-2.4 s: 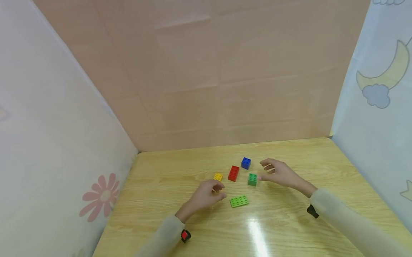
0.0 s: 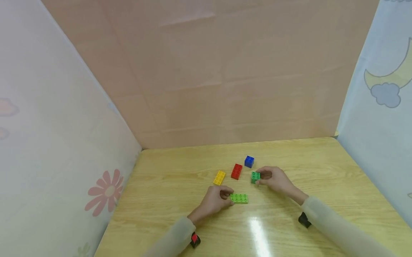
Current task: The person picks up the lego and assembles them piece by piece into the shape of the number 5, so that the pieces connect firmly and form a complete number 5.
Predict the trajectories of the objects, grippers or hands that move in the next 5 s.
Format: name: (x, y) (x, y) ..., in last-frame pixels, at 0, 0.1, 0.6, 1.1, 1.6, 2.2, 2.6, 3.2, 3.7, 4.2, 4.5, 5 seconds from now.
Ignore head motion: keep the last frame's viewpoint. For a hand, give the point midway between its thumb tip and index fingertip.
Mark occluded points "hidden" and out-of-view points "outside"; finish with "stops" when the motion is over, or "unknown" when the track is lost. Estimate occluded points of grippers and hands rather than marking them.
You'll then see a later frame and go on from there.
green square lego brick: (256, 177) (255, 177) (256, 177) (257, 175) (253, 180) (247, 190) (245, 193) stops
right hand: (260, 180) (260, 179) (260, 179) (261, 177) (258, 183) (252, 193) (249, 196) (247, 199) stops

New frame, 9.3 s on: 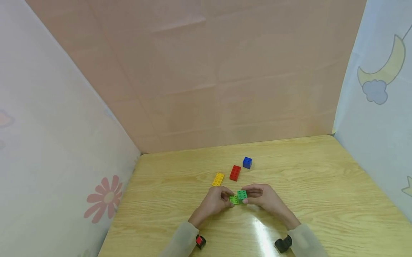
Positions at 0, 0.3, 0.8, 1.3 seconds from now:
left hand: (238, 204) (238, 204) (234, 194) (234, 182)

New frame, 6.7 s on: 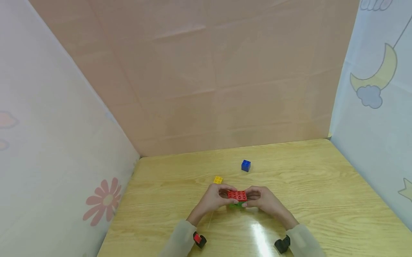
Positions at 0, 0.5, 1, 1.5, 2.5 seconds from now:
left hand: (241, 198) (241, 200) (242, 200) (241, 200) (248, 194)

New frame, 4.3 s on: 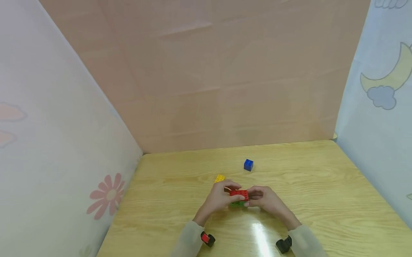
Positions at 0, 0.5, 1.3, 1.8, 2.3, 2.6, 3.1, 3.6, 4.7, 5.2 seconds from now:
left hand: (247, 195) (239, 198) stops
right hand: (248, 202) (248, 201) (253, 199) (262, 183) (260, 172) (261, 167) (256, 165) (253, 166) (251, 166) (246, 168)

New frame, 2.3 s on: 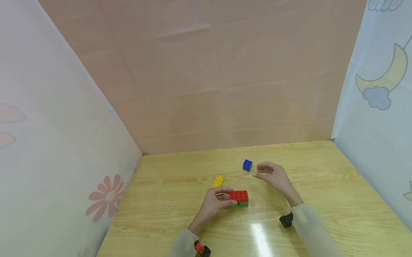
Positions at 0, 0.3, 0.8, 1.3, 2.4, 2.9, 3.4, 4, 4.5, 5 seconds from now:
blue square lego brick: (247, 165) (247, 165) (247, 165) (247, 165) (245, 165) (240, 167) (233, 174) (235, 187) (235, 190) (235, 192)
right hand: (260, 171) (260, 167) (255, 165) (252, 166) (250, 166) (245, 168) (239, 175) (239, 188) (239, 191) (238, 193)

